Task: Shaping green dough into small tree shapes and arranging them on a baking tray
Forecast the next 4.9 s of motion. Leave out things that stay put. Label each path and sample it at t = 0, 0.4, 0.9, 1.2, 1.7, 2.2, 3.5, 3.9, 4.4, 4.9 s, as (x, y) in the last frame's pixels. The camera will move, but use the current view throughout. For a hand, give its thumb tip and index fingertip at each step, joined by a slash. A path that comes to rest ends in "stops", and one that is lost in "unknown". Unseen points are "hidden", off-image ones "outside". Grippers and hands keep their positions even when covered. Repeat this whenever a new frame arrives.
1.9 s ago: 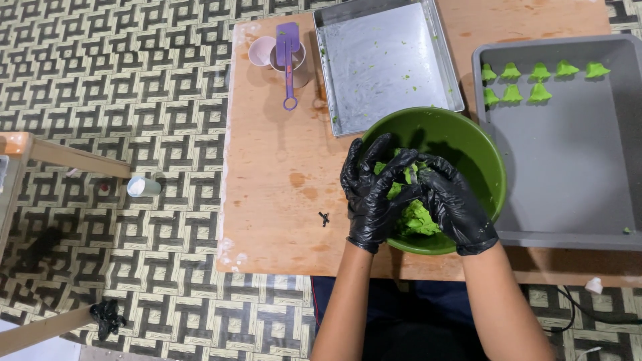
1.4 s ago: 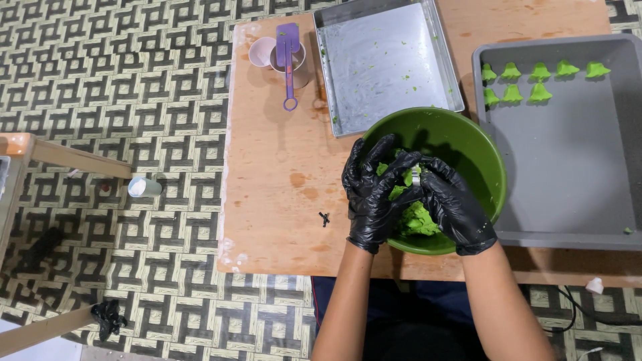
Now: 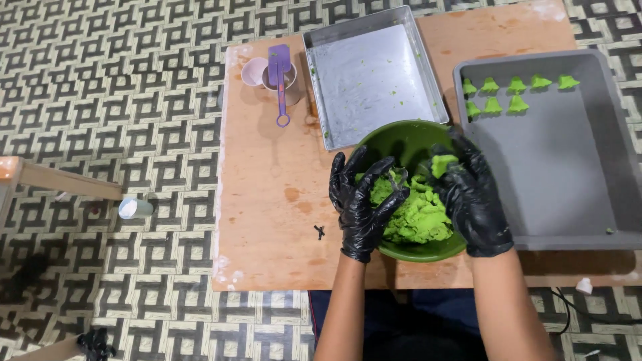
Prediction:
small metal cookie cutter: (397, 178) (399, 177) (405, 176) (404, 176) (400, 176) (383, 171) (386, 170) (383, 171) stops
tree-shaped green dough piece: (443, 164) (565, 95) (544, 105) stops
small lump of green dough: hidden hidden hidden hidden hidden hidden hidden (411, 176) (425, 149) (445, 165)
left hand: (405, 188)/(387, 159) (404, 183)/(389, 160) (408, 184)/(395, 160) (407, 184)/(394, 161) (404, 185)/(390, 161) (393, 178)/(369, 156) (395, 178)/(373, 155) (393, 177)/(371, 155) (389, 179)/(366, 158) (388, 177)/(365, 157)
right hand: (450, 159)/(455, 130) (567, 94)/(588, 83) (547, 100)/(548, 95) (555, 95)/(556, 89) (566, 76)/(573, 61) (389, 216)/(389, 179) (400, 203)/(394, 182) (403, 189)/(404, 171) (436, 155)/(431, 143) (457, 141)/(437, 134)

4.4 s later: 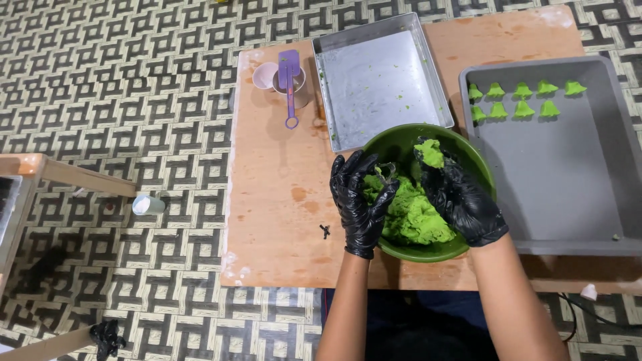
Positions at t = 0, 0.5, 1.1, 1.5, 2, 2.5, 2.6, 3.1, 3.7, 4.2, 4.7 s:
small lump of green dough: (430, 152) (449, 168) (447, 171) (446, 178) (456, 168) (445, 184) (428, 178) (454, 180) (434, 170) (445, 193) (439, 177)
right hand: (440, 158)/(436, 146) (461, 145)/(442, 137) (459, 142)/(437, 151) (470, 140)/(442, 152) (471, 146)/(443, 143) (467, 147)/(447, 161) (459, 149)/(437, 147) (470, 151)/(453, 165) (454, 154)/(439, 149) (444, 167)/(433, 172) (454, 153)/(426, 150)

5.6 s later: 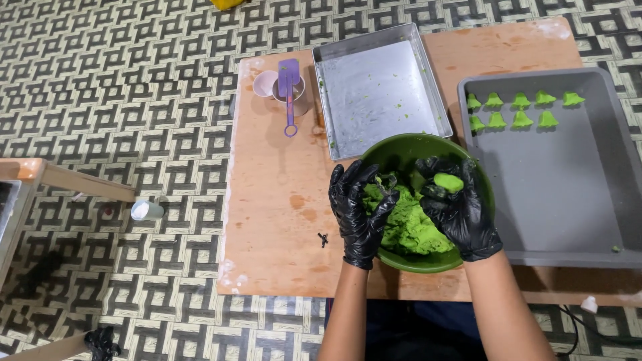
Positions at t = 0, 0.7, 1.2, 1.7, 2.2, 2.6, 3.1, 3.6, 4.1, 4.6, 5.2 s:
small lump of green dough: (448, 183) (423, 171) (453, 195) (437, 175) (447, 186) (446, 182) (460, 193) (462, 176) (459, 188) (433, 172) (430, 175)
right hand: (464, 157)/(437, 154) (441, 171)/(423, 160) (466, 158)/(457, 188) (450, 161)/(440, 152) (454, 162)/(446, 149) (458, 159)/(446, 153) (473, 158)/(466, 190) (466, 158)/(451, 171) (472, 156)/(456, 168) (435, 171)/(437, 156) (431, 171)/(438, 157)

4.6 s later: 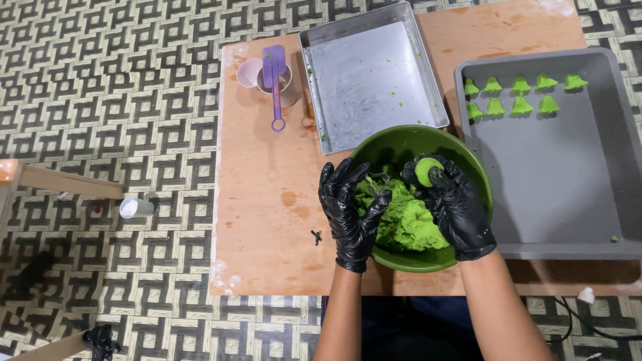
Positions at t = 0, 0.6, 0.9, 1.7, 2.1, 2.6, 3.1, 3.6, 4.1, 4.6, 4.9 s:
small metal cookie cutter: (378, 183) (379, 183) (378, 183) (378, 183) (379, 182) (380, 182) (406, 182) (408, 180) (411, 178) stops
small lump of green dough: (428, 170) (424, 174) (430, 173) (426, 168) (423, 175) (421, 179) (411, 176) (410, 177) (414, 175) stops
left hand: (388, 188)/(364, 166) (388, 188)/(365, 167) (388, 189)/(365, 167) (387, 188)/(364, 167) (388, 189)/(365, 167) (388, 188)/(365, 167) (420, 191)/(397, 162) (421, 187)/(401, 157) (418, 188)/(411, 158) (421, 192)/(411, 159) (421, 192)/(412, 161)
right hand: (431, 169)/(432, 153) (426, 170)/(434, 153) (429, 168)/(434, 155) (418, 167)/(424, 150) (436, 157)/(437, 150) (434, 163)/(438, 151) (430, 172)/(438, 154) (425, 178)/(438, 155) (423, 183)/(437, 155) (421, 191)/(433, 160) (423, 192)/(433, 161)

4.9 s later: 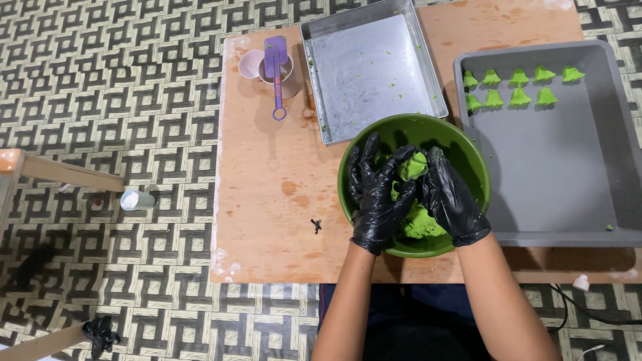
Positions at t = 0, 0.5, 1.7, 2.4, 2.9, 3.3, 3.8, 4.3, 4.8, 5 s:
left hand: (418, 180)/(410, 149) (420, 177)/(410, 147) (418, 174)/(400, 150) (421, 177)/(408, 144) (418, 178)/(407, 148) (414, 169)/(397, 145) (408, 170)/(394, 144) stops
right hand: (421, 182)/(431, 152) (420, 184)/(431, 153) (418, 181)/(427, 152) (418, 178)/(426, 151) (418, 174)/(425, 149) (416, 174)/(422, 150) (416, 171)/(419, 148) (414, 171)/(417, 149) stops

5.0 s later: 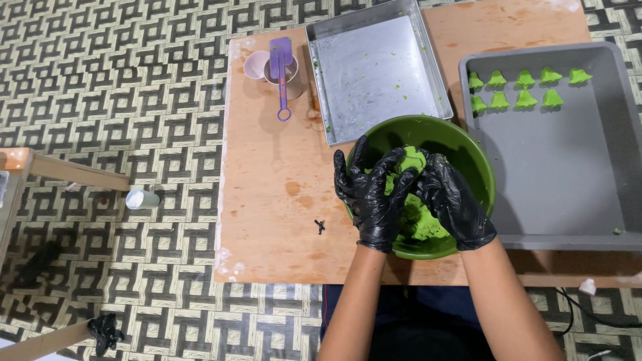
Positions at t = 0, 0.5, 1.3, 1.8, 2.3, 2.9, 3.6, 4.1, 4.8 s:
small metal cookie cutter: (409, 163) (410, 163) (411, 163) (409, 161) (405, 165) (410, 176) (408, 174) (405, 176) (403, 175)
small lump of green dough: (411, 160) (412, 161) (413, 161) (411, 159) (406, 163) (411, 174) (409, 171) (406, 175) (403, 175)
left hand: (412, 169)/(398, 147) (413, 170)/(399, 146) (411, 172)/(399, 151) (403, 169)/(394, 147) (402, 179)/(389, 151) (410, 186)/(401, 161) (411, 184)/(412, 159) (408, 184)/(399, 157) (410, 182)/(398, 153)
right hand: (418, 173)/(419, 153) (416, 172)/(416, 153) (412, 170)/(411, 152) (414, 164)/(412, 148) (414, 169)/(414, 148) (422, 158)/(423, 146) (425, 151)/(426, 145) (430, 158)/(426, 148) (404, 172)/(407, 152)

